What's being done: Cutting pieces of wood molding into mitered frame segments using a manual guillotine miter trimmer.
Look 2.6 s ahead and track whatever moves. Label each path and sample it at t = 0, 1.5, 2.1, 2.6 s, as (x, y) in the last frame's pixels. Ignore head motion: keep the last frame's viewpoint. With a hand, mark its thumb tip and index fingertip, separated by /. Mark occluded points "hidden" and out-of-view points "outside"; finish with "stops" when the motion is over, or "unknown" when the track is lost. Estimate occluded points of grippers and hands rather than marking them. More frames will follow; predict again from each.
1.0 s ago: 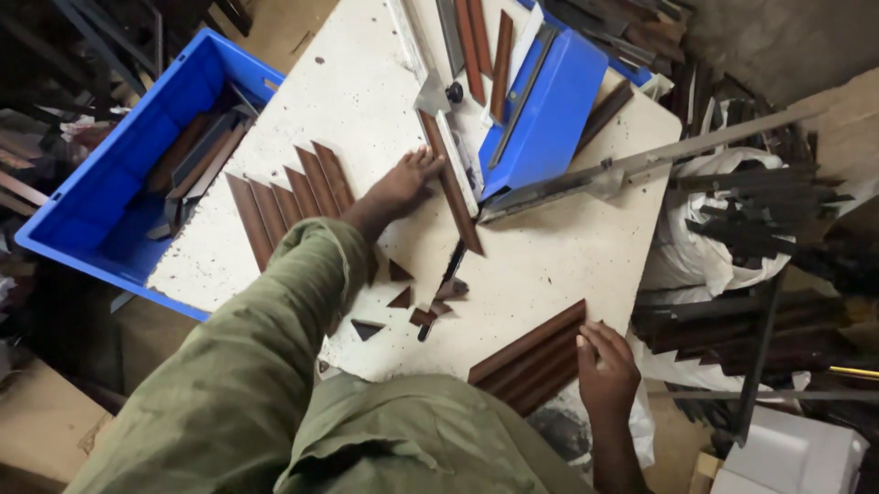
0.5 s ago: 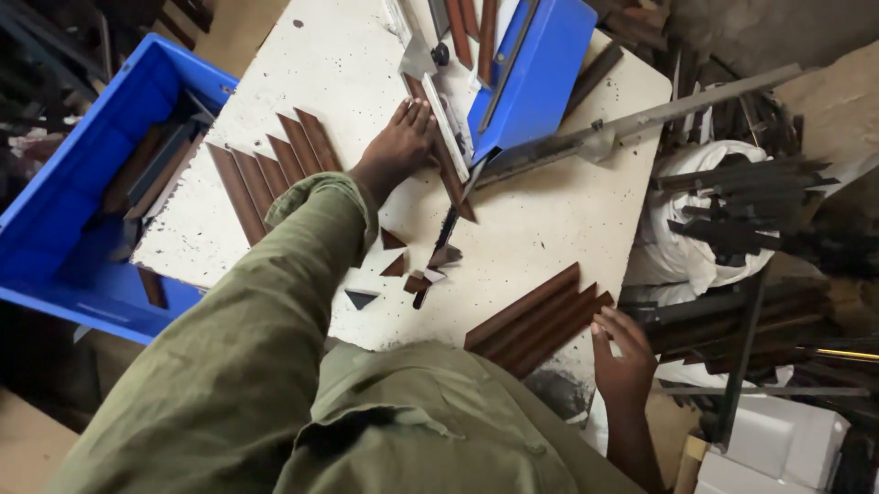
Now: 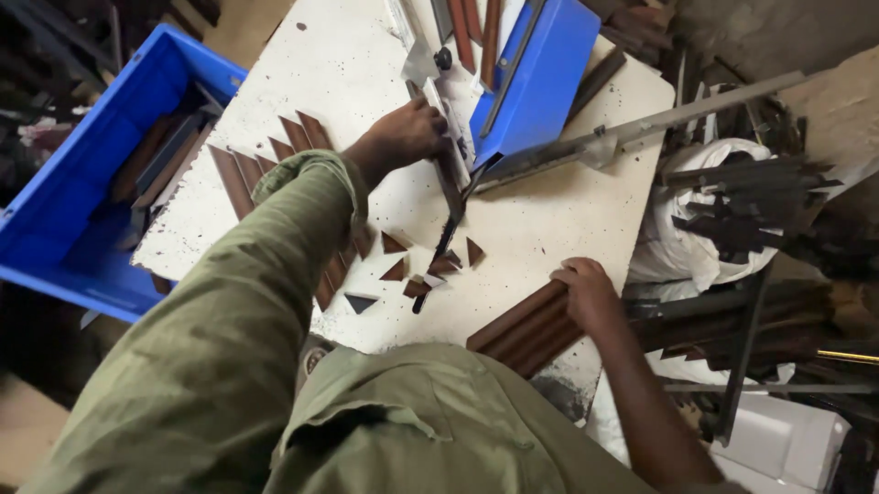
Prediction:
brown wood molding strip: (438, 155) (335, 154) stops
brown wood molding strip: (519, 314) (445, 149) (443, 158) (347, 166)
brown wood molding strip: (534, 328) (534, 328) (529, 316) (459, 215)
left hand: (434, 150)/(443, 143) (441, 155)/(434, 115) (429, 154)/(439, 145) (375, 198)/(385, 189)
right hand: (576, 289)/(556, 275) (589, 308)/(598, 291) (574, 294)/(560, 275) (507, 265)/(512, 241)

